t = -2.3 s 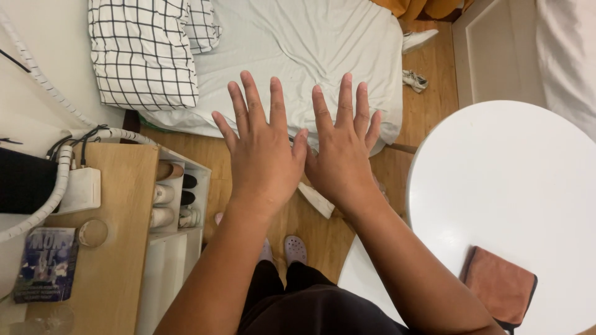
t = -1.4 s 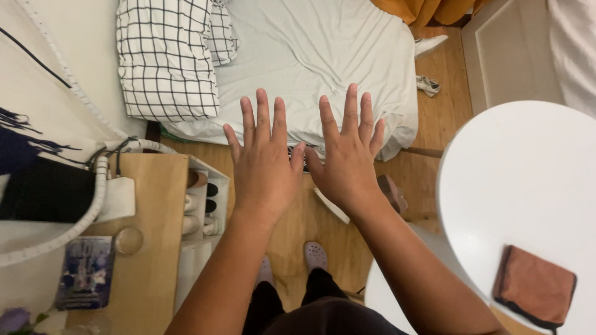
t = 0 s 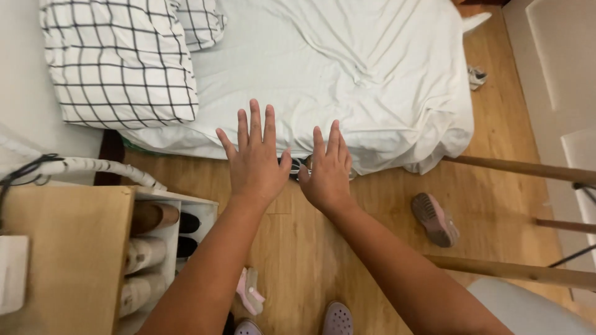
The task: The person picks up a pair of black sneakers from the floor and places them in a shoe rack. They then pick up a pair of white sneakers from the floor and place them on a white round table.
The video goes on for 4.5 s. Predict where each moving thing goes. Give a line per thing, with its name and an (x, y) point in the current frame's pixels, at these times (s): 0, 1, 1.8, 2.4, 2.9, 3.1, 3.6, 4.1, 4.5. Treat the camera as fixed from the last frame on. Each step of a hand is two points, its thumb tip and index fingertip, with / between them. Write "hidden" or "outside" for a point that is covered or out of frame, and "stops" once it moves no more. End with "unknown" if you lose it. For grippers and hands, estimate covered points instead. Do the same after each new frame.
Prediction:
black sneaker with white laces: (298, 168) (298, 168) (298, 168) (319, 170) (317, 164) (318, 171) (355, 243) outside hidden
left hand: (287, 153)/(266, 107) (301, 171)/(295, 142) (302, 177)/(300, 152) (304, 183)/(303, 159) (303, 185)/(308, 157) (301, 189)/(307, 160) (322, 232)/(316, 213) (341, 307)/(329, 296) outside
right hand: (304, 170)/(319, 129) (313, 181)/(317, 157) (315, 181)/(315, 158) (321, 178)/(316, 174) (329, 175)/(322, 171) (331, 185)/(324, 180) (363, 209)/(349, 205) (353, 327)/(330, 287) outside

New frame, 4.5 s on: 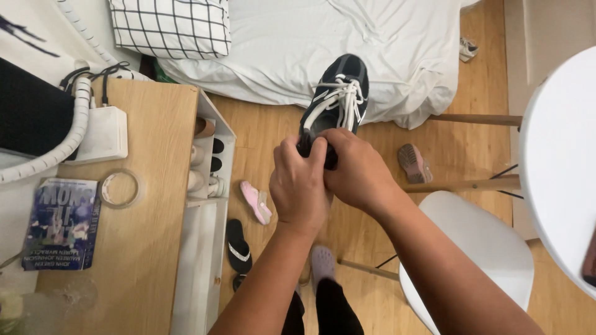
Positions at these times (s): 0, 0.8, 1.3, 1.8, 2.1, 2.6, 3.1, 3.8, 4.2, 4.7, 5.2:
left hand: (318, 171)/(319, 140) (382, 309)/(348, 262) outside outside outside outside outside outside outside outside outside
right hand: (318, 167)/(320, 141) (402, 313)/(404, 294) outside outside outside outside outside outside outside outside outside

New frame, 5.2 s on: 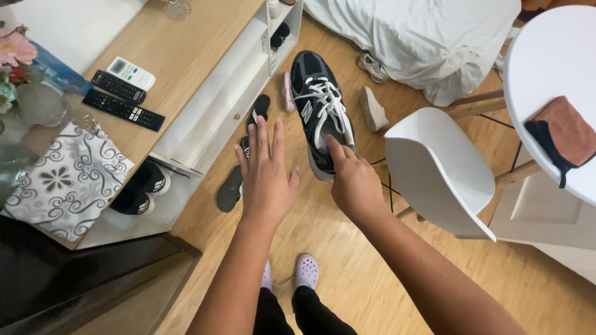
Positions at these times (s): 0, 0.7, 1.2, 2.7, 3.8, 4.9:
black sneaker with white laces: (321, 112) (224, 133) (240, 135) (289, 168) (297, 161) (287, 178)
black sneaker with white laces: (245, 148) (245, 148) (245, 148) (245, 148) (274, 153) (258, 170)
left hand: (295, 172)/(276, 120) (256, 187)/(240, 132) (247, 179)/(223, 128) (274, 180)/(274, 159) (280, 175)/(280, 170) (273, 195)/(273, 191)
right hand: (344, 174)/(331, 135) (299, 190)/(289, 160) (293, 188)/(282, 166) (297, 182)/(291, 173) (303, 172)/(299, 167) (291, 183)/(286, 181)

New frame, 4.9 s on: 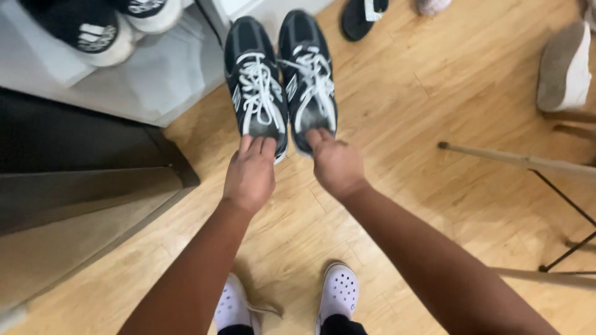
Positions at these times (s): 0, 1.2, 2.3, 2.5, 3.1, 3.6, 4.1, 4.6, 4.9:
black sneaker with white laces: (308, 82) (218, 84) (216, 44) (216, 43) (44, 44) stops
black sneaker with white laces: (255, 87) (170, 102) (176, 59) (176, 60) (8, 75) stops
left hand: (269, 162)/(271, 150) (177, 149)/(177, 134) (200, 141)/(183, 99) (202, 138)/(179, 101) (202, 118)/(173, 74) (175, 92)/(142, 45) (75, 42)/outside unknown
right hand: (321, 150)/(310, 139) (229, 137)/(215, 115) (227, 122)/(204, 90) (224, 120)/(205, 83) (218, 110)/(200, 62) (179, 98)/(181, 48) (122, 109)/outside unknown

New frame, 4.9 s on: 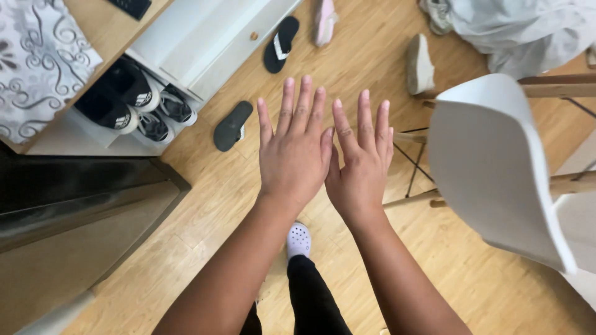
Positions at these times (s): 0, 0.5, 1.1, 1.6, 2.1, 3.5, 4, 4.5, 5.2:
left hand: (329, 130)/(320, 88) (376, 34)/outside outside outside outside outside outside outside outside
right hand: (327, 138)/(332, 103) (374, 73)/(403, 1) outside outside outside outside outside outside outside

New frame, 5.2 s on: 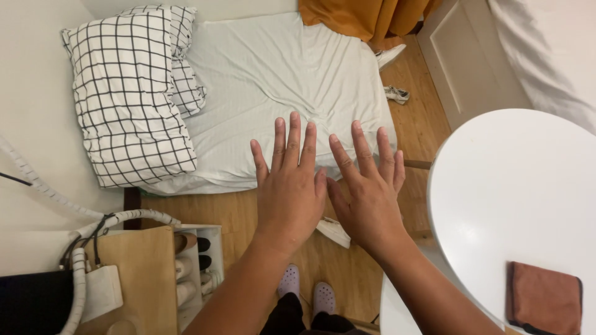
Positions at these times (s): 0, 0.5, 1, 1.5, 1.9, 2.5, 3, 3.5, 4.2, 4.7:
left hand: (324, 171)/(310, 126) (320, 182)/(302, 141) (317, 184)/(298, 145) (301, 207)/(284, 166) (283, 233)/(261, 191) (288, 253)/(264, 215) (290, 246)/(268, 211) (292, 216)/(283, 188) (308, 202)/(300, 180) (314, 199)/(309, 179)
right hand: (329, 181)/(331, 140) (327, 187)/(329, 147) (323, 190)/(323, 151) (313, 209)/(311, 168) (293, 238)/(291, 199) (303, 257)/(301, 221) (317, 240)/(323, 204) (310, 217)/(321, 193) (319, 201)/(329, 186) (325, 200)/(332, 186)

